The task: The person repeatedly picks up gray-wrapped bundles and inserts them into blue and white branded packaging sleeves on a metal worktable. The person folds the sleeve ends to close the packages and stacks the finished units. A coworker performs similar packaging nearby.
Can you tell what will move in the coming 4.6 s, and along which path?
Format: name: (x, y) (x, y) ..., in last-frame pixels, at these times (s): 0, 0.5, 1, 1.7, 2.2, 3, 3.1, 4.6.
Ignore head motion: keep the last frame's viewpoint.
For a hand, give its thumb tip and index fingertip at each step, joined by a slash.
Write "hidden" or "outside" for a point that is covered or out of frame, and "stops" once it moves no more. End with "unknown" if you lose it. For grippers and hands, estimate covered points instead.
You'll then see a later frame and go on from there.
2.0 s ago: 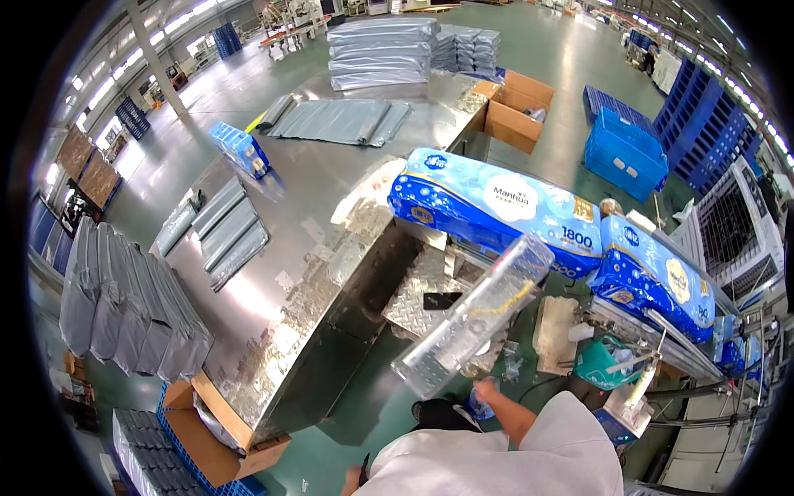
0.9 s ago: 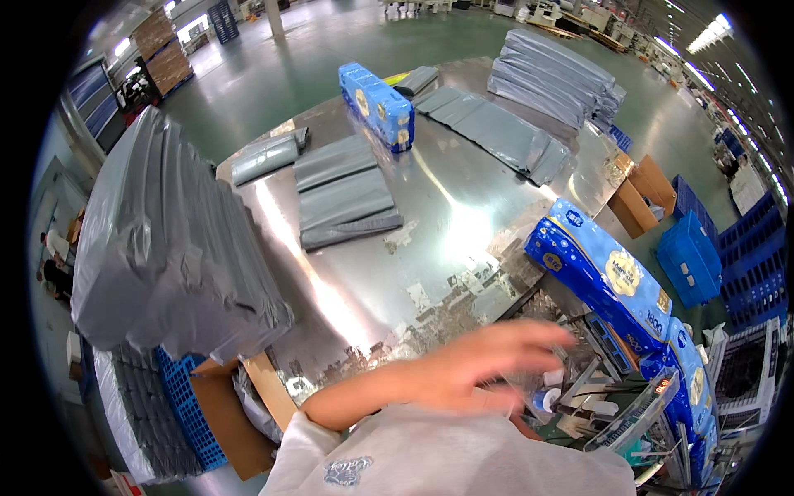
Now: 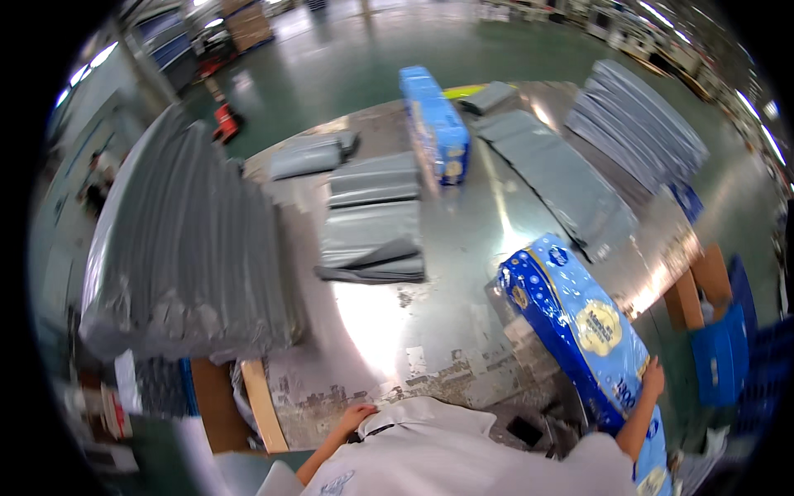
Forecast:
blue Manhua tissue pack: (583, 332) (486, 296) (474, 290) (471, 291) (473, 281) (471, 282) (471, 283) (485, 300)
left hand: (372, 409)/(375, 411) (443, 342)/(441, 341) (423, 322)/(440, 330) (390, 302)/(418, 308) (373, 311)/(381, 300) (396, 329)/(401, 307) (397, 330)/(400, 307) (444, 421)/(433, 419)
right hand: (655, 356)/(655, 368) (537, 313)/(532, 315) (511, 307)/(499, 310) (529, 301)/(501, 302) (551, 342)/(540, 314) (519, 365)/(516, 344) (518, 367)/(516, 343) (525, 312)/(500, 308)

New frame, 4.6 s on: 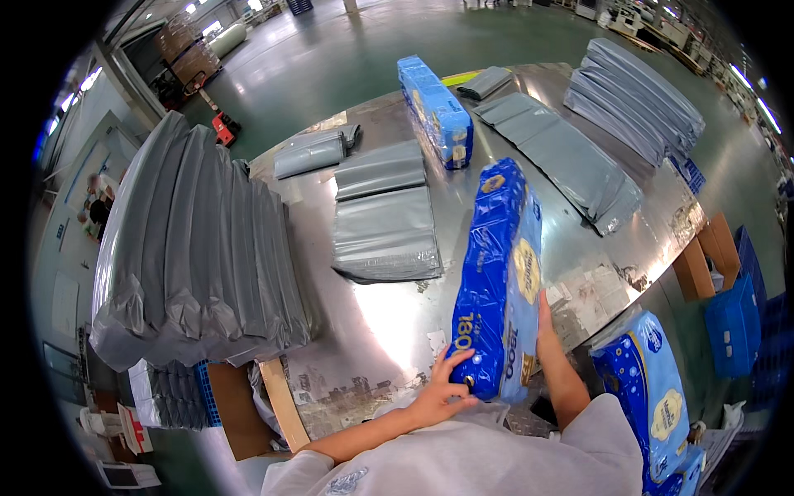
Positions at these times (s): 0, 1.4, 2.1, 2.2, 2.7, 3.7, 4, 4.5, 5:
blue Manhua tissue pack: (500, 283) (394, 343) (394, 343) (396, 345) (408, 370) (411, 391) (411, 388) (416, 381) (421, 402)
gray plastic mailer bag: (385, 213) (371, 201) (374, 216) (376, 212) (380, 253) (377, 275) (379, 274) (385, 269) (390, 290)
left hand: (474, 401)/(463, 401) (347, 255)/(348, 248) (337, 259)/(344, 264) (343, 266)/(345, 270) (361, 347)/(357, 344) (368, 370)/(367, 369) (368, 367)/(367, 368) (369, 366)/(368, 370) (376, 414)/(374, 411)
right hand: (541, 290)/(516, 289) (418, 244)/(418, 239) (423, 252)/(424, 251) (427, 254)/(428, 252) (447, 337)/(451, 338) (382, 340)/(381, 312) (374, 339)/(381, 308) (455, 358)/(455, 339) (462, 392)/(467, 389)

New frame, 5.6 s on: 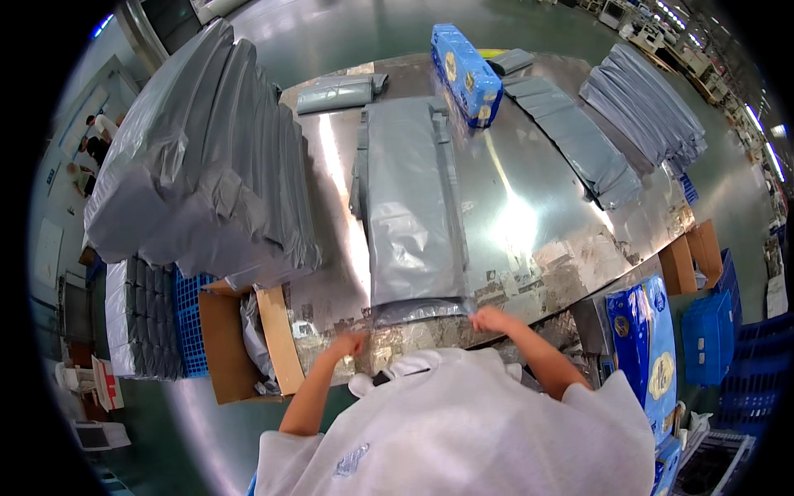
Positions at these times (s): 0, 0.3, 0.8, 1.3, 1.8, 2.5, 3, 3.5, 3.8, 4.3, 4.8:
gray plastic mailer bag: (412, 211) (416, 207) (414, 208) (418, 211) (414, 205) (416, 209) (434, 215) (401, 187) (265, 104) (136, 130) (112, 125)
left hand: (366, 333)/(362, 347) (409, 327)/(405, 326) (406, 325)/(401, 321) (301, 329)/(297, 319) (374, 309)/(382, 299) (389, 278)/(401, 281) (425, 282)/(403, 281) (380, 346)/(339, 299) (188, 339)/(142, 251) (83, 250)/(84, 238) (367, 223)/(367, 208)
right hand: (468, 319)/(480, 326) (465, 318)/(469, 321) (465, 315)/(461, 317) (488, 291)/(478, 271) (472, 294)/(467, 288) (463, 252)/(456, 255) (499, 261)/(486, 265) (489, 300)/(472, 271) (355, 178)/(324, 152) (165, 194)/(177, 143) (524, 252)/(537, 236)

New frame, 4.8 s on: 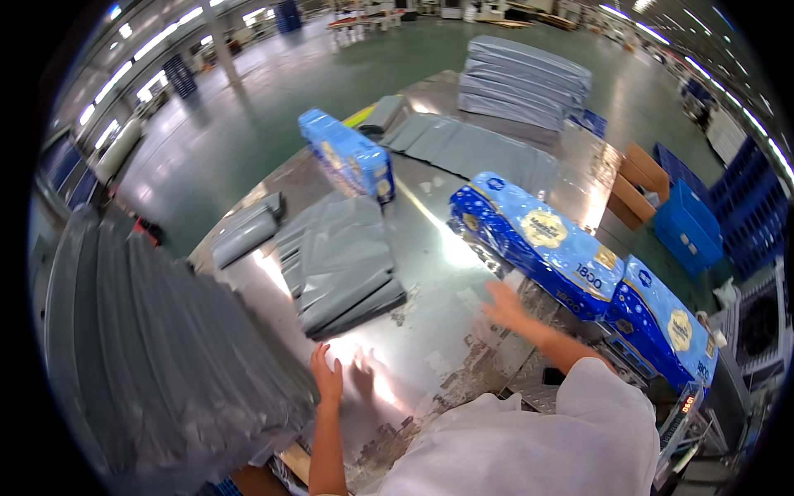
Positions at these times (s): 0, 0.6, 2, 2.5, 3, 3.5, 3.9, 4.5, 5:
blue Manhua tissue pack: (536, 242) (498, 253) (452, 254) (475, 268) (420, 335) (415, 366) (400, 412) (436, 440) (439, 432)
gray plastic mailer bag: (344, 258) (346, 243) (336, 238) (349, 292) (335, 313) (313, 281) (340, 284) (353, 307) (352, 301)
left hand: (334, 361)/(326, 348) (322, 299)/(304, 292) (330, 264)/(326, 259) (347, 359)/(348, 359) (354, 402)/(358, 370) (377, 403)/(355, 374) (324, 355)/(307, 341) (372, 400)/(363, 386) (362, 400)/(341, 379)
right hand: (487, 305)/(491, 284) (528, 258)/(544, 242) (472, 292)/(476, 250) (507, 248)/(495, 252) (453, 317)/(440, 313) (452, 362)/(442, 356) (444, 425)/(433, 406) (428, 350)/(426, 348) (427, 347)/(429, 344)

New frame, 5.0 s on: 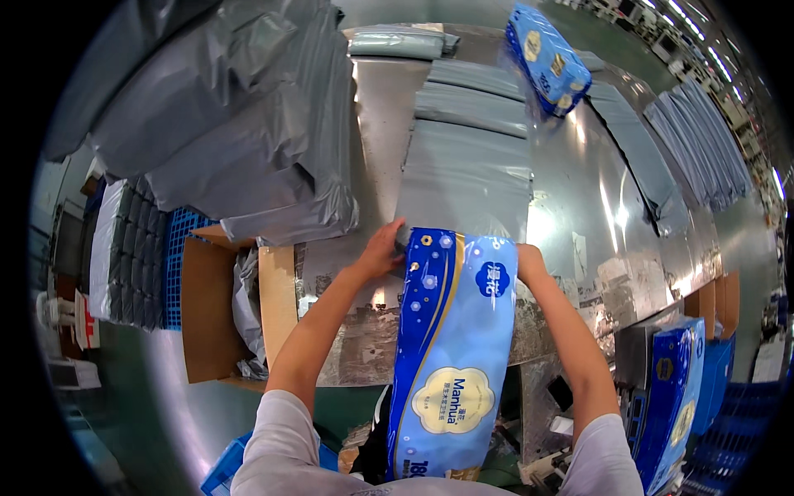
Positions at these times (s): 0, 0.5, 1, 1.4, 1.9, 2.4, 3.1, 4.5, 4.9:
blue Manhua tissue pack: (453, 353) (458, 348) (458, 346) (459, 353) (440, 355) (412, 325) (429, 327) (437, 334) (425, 337)
gray plastic mailer bag: (469, 161) (465, 155) (471, 151) (474, 157) (478, 156) (457, 136) (479, 139) (482, 140) (463, 153)
left hand: (403, 259)/(405, 219) (406, 243)/(416, 220) (417, 218)/(423, 201) (416, 233)/(424, 204) (396, 224)/(403, 211) (380, 197)/(385, 197) (397, 210)/(409, 210) (402, 210)/(400, 210) (397, 240)/(391, 237)
right hand: (509, 257)/(512, 257) (518, 233)/(517, 231) (522, 232)/(524, 233) (528, 250)/(529, 248) (500, 248)/(501, 242) (491, 238)/(490, 239) (505, 244)/(504, 238) (515, 240)/(516, 235) (497, 269)/(497, 267)

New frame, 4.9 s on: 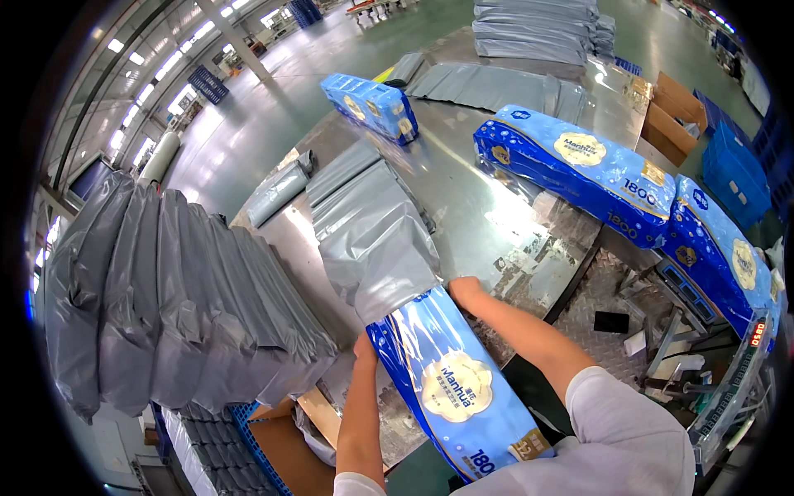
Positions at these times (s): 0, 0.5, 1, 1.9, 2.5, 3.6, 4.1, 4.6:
blue Manhua tissue pack: (449, 378) (489, 431) hidden hidden hidden hidden hidden hidden
gray plastic mailer bag: (372, 236) (407, 309) (402, 291) (403, 319) (403, 314) (398, 308) (402, 281) (383, 282)
left hand: (377, 331)/(373, 331) (435, 441)/(433, 442) (444, 415)/(443, 411) (496, 418)/(491, 414) (349, 441)/(338, 430) (396, 435)/(396, 430) (394, 369)/(381, 359) (349, 371)/(348, 346)
right hand: (456, 292)/(457, 290) (521, 397)/(524, 396) (492, 394)/(503, 395) (512, 404)/(504, 406) (537, 383)/(522, 364) (508, 381)/(502, 376) (469, 329)/(470, 319) (443, 320)/(437, 321)

